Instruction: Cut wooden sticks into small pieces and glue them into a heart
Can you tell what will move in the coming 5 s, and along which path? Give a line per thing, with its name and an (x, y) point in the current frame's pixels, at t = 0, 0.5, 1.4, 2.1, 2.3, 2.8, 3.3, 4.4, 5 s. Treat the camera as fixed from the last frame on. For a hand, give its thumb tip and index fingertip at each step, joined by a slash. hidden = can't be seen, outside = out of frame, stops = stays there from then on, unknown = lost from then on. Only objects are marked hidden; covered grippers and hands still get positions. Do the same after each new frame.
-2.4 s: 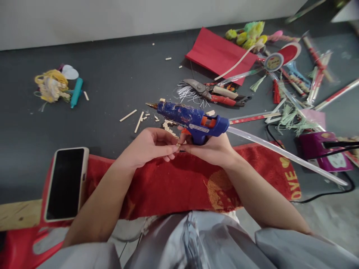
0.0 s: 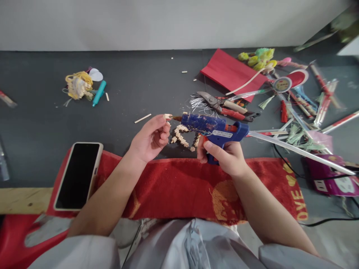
blue hot glue gun: (215, 129) (214, 129) (215, 127) (284, 127) (273, 133) (264, 133) stops
small glued bundle of wooden pieces: (168, 116) (169, 117) (160, 112) (157, 109) (157, 108) (143, 102) (134, 100) (141, 103) (162, 90)
short cut wooden stick piece: hidden hidden hidden hidden hidden hidden hidden (160, 102) (192, 93)
left hand: (173, 113)/(163, 124) (173, 115)/(164, 122) (163, 110)/(161, 115) (160, 110)/(158, 111) (159, 109)/(157, 110) (144, 101)/(143, 104) (134, 98)/(134, 102) (142, 102)/(142, 106) (165, 90)/(163, 93)
right hand: (203, 142)/(202, 154) (202, 142)/(200, 151) (197, 139)/(201, 140) (278, 139)/(293, 130) (270, 143)/(281, 135) (241, 130)/(251, 116) (167, 116)/(166, 118) (155, 108)/(157, 101) (191, 95)/(189, 95)

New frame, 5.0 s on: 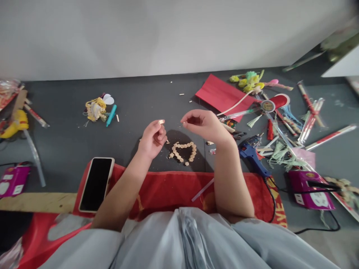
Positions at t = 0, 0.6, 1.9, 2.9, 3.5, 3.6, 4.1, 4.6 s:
small glued bundle of wooden pieces: (162, 121) (180, 116) (176, 118) (177, 119) stops
short cut wooden stick piece: (184, 123) (193, 117) (180, 117) (179, 119) stops
left hand: (164, 121)/(162, 123) (181, 117)/(179, 119) (177, 119)/(175, 121) (179, 119)/(176, 122) (180, 119)/(175, 124) stops
right hand: (183, 126)/(182, 124) (192, 120)/(193, 119) (181, 119)/(181, 119) (181, 121)/(183, 118) (181, 121)/(184, 120) (181, 121)/(185, 121) (181, 121)/(189, 121) (181, 121)/(190, 122)

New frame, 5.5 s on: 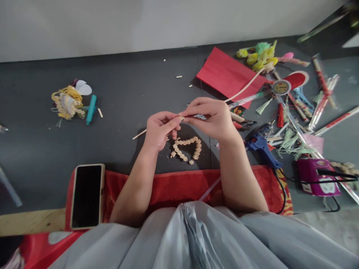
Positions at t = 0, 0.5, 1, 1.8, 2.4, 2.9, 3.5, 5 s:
right hand: (182, 119)/(177, 118) (180, 121)/(179, 119) (180, 122)/(179, 120) (180, 118)/(178, 117) (178, 120)/(176, 120) (183, 123)/(180, 120) (181, 122)/(179, 121) (182, 121)/(185, 116)

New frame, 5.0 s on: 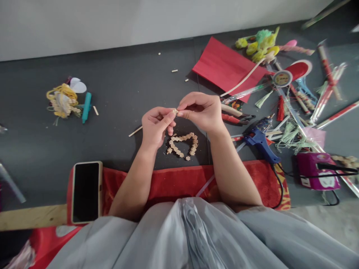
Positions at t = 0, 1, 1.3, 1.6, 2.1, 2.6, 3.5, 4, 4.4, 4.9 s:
blue hot glue gun: (258, 137) (258, 137) (258, 137) (258, 137) (258, 137) (258, 137) (258, 137) (258, 137) (258, 137) (267, 143)
right hand: (174, 117)/(179, 112) (175, 109)/(178, 110) (174, 110)/(176, 110) (175, 110)/(176, 108) (173, 112)/(175, 109) (176, 112)/(175, 111) (174, 113)/(171, 112) (210, 115)/(207, 114) (260, 142)/(267, 138) (257, 143)/(264, 136)

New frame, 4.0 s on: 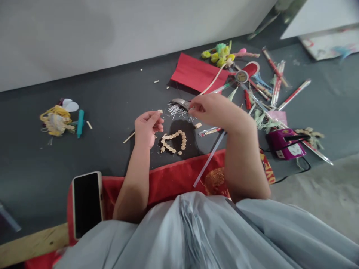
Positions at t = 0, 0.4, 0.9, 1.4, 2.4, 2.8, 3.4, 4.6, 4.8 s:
blue hot glue gun: (223, 132) (223, 132) (239, 127) (280, 113) (179, 108) (174, 110) stops
small glued bundle of wooden pieces: (160, 111) (164, 112) (166, 112) (165, 113) (146, 108) (149, 110) (152, 112) stops
left hand: (163, 111)/(160, 115) (165, 111)/(162, 114) (168, 113)/(165, 115) (167, 112)/(164, 114) (146, 108)/(148, 112) (150, 110)/(150, 113) (151, 112)/(152, 115) (152, 108)/(154, 117) (152, 110)/(155, 116)
right hand: (192, 113)/(190, 112) (238, 130)/(243, 125) (236, 130)/(241, 125) (258, 123)/(251, 119) (187, 120)/(181, 128) (185, 122)/(183, 131) stops

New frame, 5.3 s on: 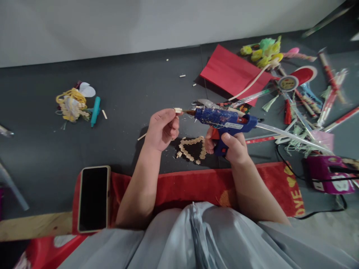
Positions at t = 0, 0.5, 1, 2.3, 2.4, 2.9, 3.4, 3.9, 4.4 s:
blue hot glue gun: (225, 122) (223, 123) (223, 123) (232, 120) (241, 116) (283, 112) (269, 138) (274, 146) (274, 146)
small glued bundle of wooden pieces: (178, 111) (181, 112) (182, 113) (178, 110) (176, 109) (169, 105) (180, 111) (163, 103) (147, 98)
left hand: (180, 109)/(179, 116) (183, 111)/(180, 119) (184, 112)/(180, 119) (179, 109)/(178, 113) (178, 108)/(177, 112) (171, 102)/(171, 108) (182, 109)/(180, 111) (164, 97)/(164, 105) (144, 88)/(151, 100)
right hand: (221, 134)/(212, 140) (220, 135)/(211, 142) (220, 135)/(210, 143) (225, 131)/(216, 136) (228, 126)/(219, 129) (263, 131)/(273, 116) (269, 146)/(277, 137) (220, 135)/(218, 127) (169, 133)/(166, 136)

